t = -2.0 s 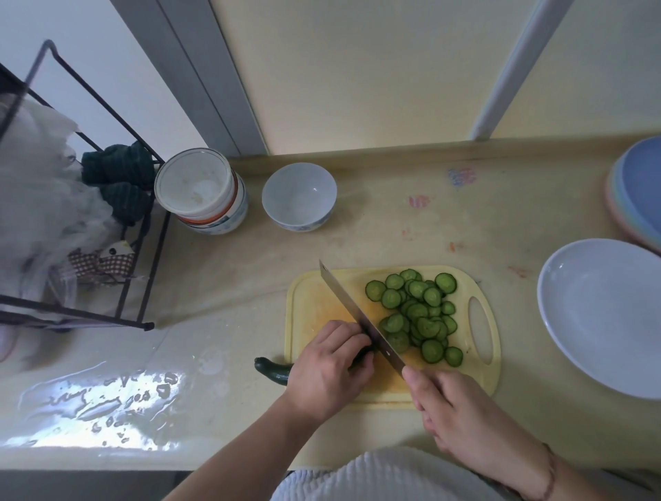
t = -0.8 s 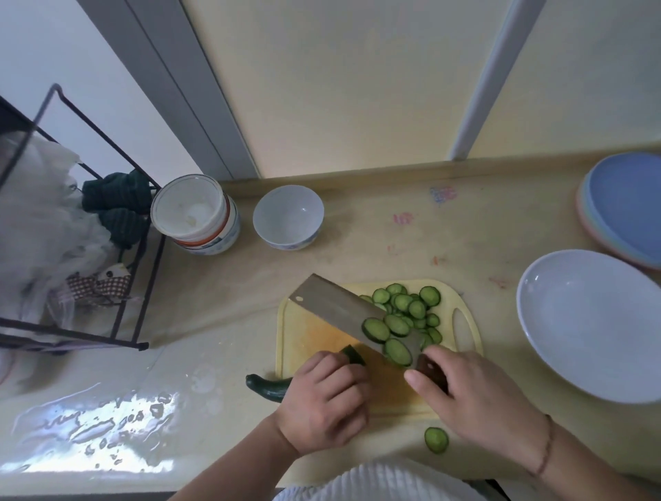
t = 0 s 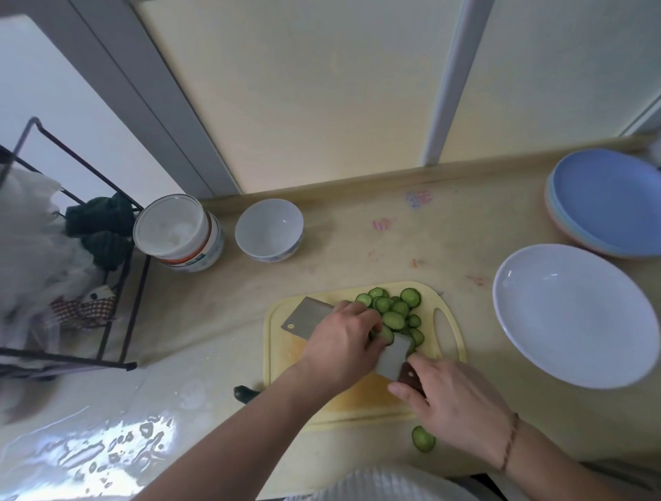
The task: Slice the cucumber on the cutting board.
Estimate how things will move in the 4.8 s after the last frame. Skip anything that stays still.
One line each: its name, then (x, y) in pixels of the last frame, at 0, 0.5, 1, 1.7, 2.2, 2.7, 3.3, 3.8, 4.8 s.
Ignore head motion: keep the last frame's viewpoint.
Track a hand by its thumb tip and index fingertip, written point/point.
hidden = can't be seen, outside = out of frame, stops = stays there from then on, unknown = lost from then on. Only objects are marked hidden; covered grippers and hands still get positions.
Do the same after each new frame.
cleaver with wooden handle: (382, 351) (307, 302) (355, 344) (346, 350) (347, 344) (359, 327) (343, 343) (349, 331) (332, 334)
dark green cucumber: (251, 396) (251, 396) (282, 386) (284, 375) (289, 370) (287, 370) (286, 372) stops
small bunch of cucumber slices: (383, 331) (367, 337) (379, 326) stops
left hand: (381, 334)/(374, 329) (374, 324)/(374, 324) (333, 381)/(335, 363) (343, 368)/(349, 356) stops
right hand: (389, 382)/(414, 382) (382, 375)/(404, 400) (386, 362)/(398, 400) (376, 389)/(403, 424) (381, 385)/(401, 417) (382, 354)/(399, 393) (380, 381)/(399, 419) (377, 353)/(388, 392) (358, 365)/(367, 397)

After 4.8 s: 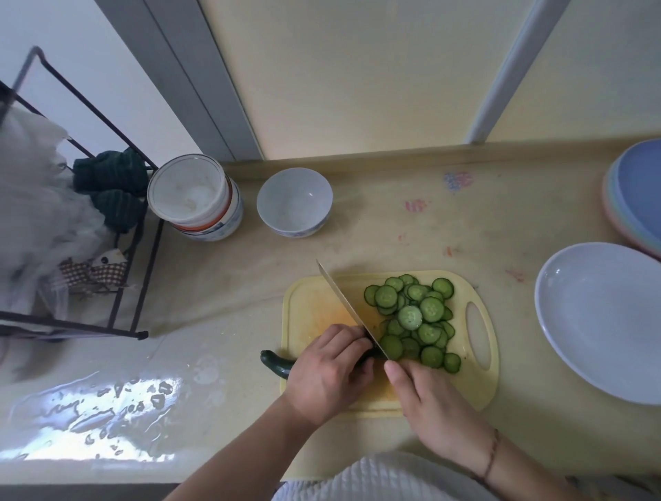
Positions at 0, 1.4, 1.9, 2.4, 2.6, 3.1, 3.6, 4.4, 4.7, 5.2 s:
cleaver with wooden handle: (362, 323) (362, 318) (372, 327) (367, 331) (358, 323) (370, 322) (369, 338) (372, 318) (368, 330) (357, 319)
right hand: (391, 360)/(395, 393) (391, 354)/(401, 390) (402, 370)/(418, 406) (402, 375)/(412, 408) (386, 362)/(395, 393) (401, 362)/(416, 398) (410, 381)/(419, 419) (400, 353)/(413, 390) (403, 375)/(417, 411) (385, 360)/(392, 397)

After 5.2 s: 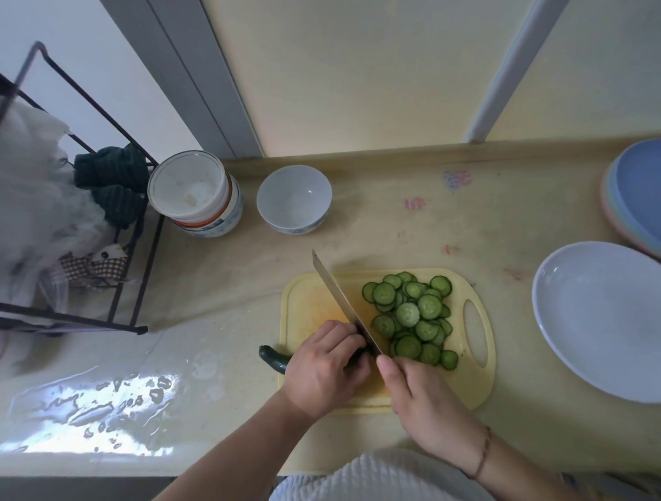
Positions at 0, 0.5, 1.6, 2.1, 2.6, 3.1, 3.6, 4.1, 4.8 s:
cleaver with wooden handle: (354, 315) (375, 312) (378, 320) (408, 351) (366, 335) (366, 336) (373, 346) (363, 324) (363, 336)
dark green cucumber: (311, 366) (313, 369) (302, 388) (302, 388) (308, 371) (306, 368) stops
small bunch of cucumber slices: hidden hidden (412, 316) (400, 299) (404, 308) stops
left hand: (365, 347)/(363, 343) (366, 349)/(362, 343) (417, 320)/(396, 319) (420, 282)/(411, 284) (359, 362)/(361, 347) (357, 354)/(362, 343) (356, 353)/(361, 344) (358, 355)/(361, 344) (355, 350)/(359, 344)
right hand: (382, 356)/(389, 392) (400, 339)/(406, 378) (416, 377)/(441, 365) (420, 377)/(449, 398) (395, 363)/(410, 400) (398, 377)/(421, 416) (412, 391)/(431, 421) (392, 357)/(408, 396) (401, 379)/(420, 417)

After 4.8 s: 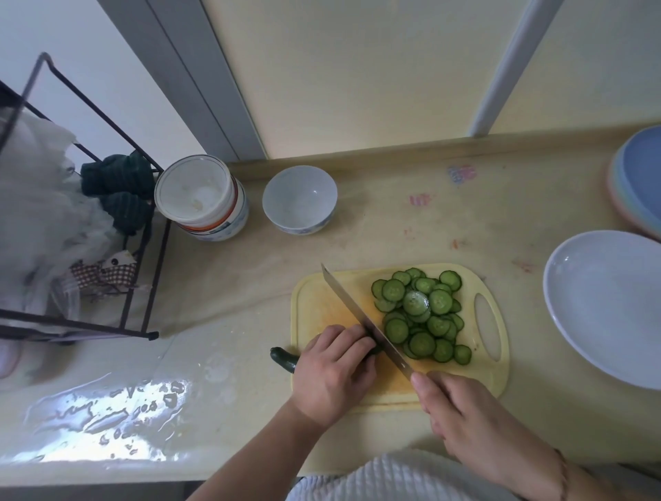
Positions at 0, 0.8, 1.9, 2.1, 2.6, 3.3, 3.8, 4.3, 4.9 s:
cleaver with wooden handle: (376, 333) (373, 325) (376, 321) (371, 328) (364, 324) (372, 331) (358, 319) (389, 303) (409, 297)
left hand: (368, 348)/(371, 342) (369, 350)/(369, 342) (369, 350)/(367, 342) (368, 349)/(366, 341) (368, 348)/(367, 341) (368, 348)/(366, 342) (368, 345)/(365, 342) (368, 350)/(365, 343) (401, 390)/(394, 362)
right hand: (418, 374)/(437, 412) (408, 361)/(427, 398) (404, 349)/(423, 388) (408, 367)/(428, 403) (394, 359)/(416, 398) (409, 369)/(427, 403) (388, 350)/(413, 391) (412, 325)/(426, 365) (455, 348)/(468, 374)

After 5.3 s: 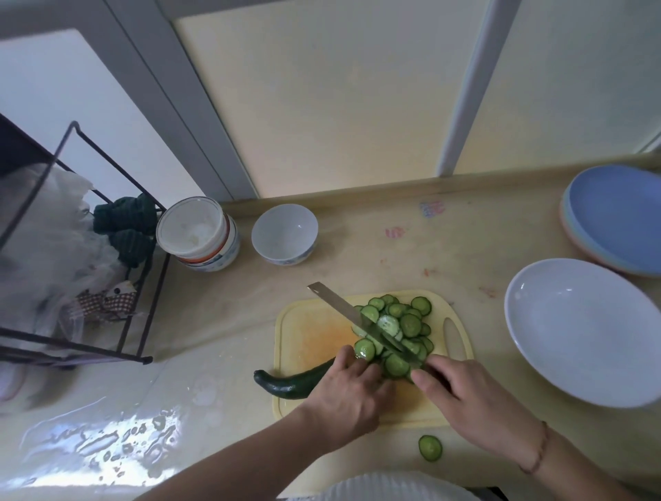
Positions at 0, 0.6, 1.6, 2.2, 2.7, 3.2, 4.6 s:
cleaver with wooden handle: (377, 331) (381, 330) (354, 342) (368, 367) (344, 363) (348, 356) (342, 350)
round cucumber slice: (380, 390) (370, 354) hidden hidden hidden hidden hidden
left hand: (368, 411)/(371, 392) (363, 376)/(364, 367) (363, 339)/(349, 329) (269, 277)/(273, 275) (335, 388)/(335, 364) (338, 379)/(337, 369) (337, 377)/(335, 369)
right hand: (415, 373)/(436, 396) (421, 374)/(446, 396) (360, 373)/(389, 367) (415, 414)/(434, 417) (378, 393)/(398, 425) (379, 384)/(399, 418) (370, 375)/(390, 410)

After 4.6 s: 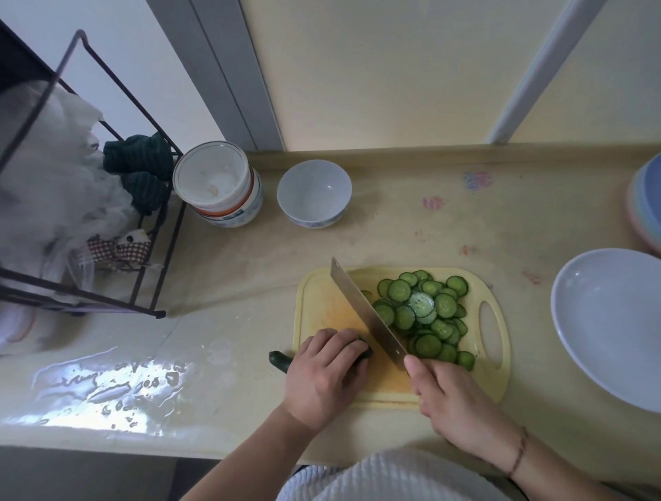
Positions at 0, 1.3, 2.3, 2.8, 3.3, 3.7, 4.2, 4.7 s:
cleaver with wooden handle: (377, 326) (364, 328) (365, 328) (363, 338) (350, 319) (358, 328) (351, 330) (363, 322)
right hand: (409, 357)/(425, 395) (400, 365)/(421, 401) (401, 361)/(420, 399) (405, 377)/(427, 411) (390, 352)/(406, 387) (394, 369)/(416, 401) (391, 367)/(412, 405) (390, 350)/(409, 386)

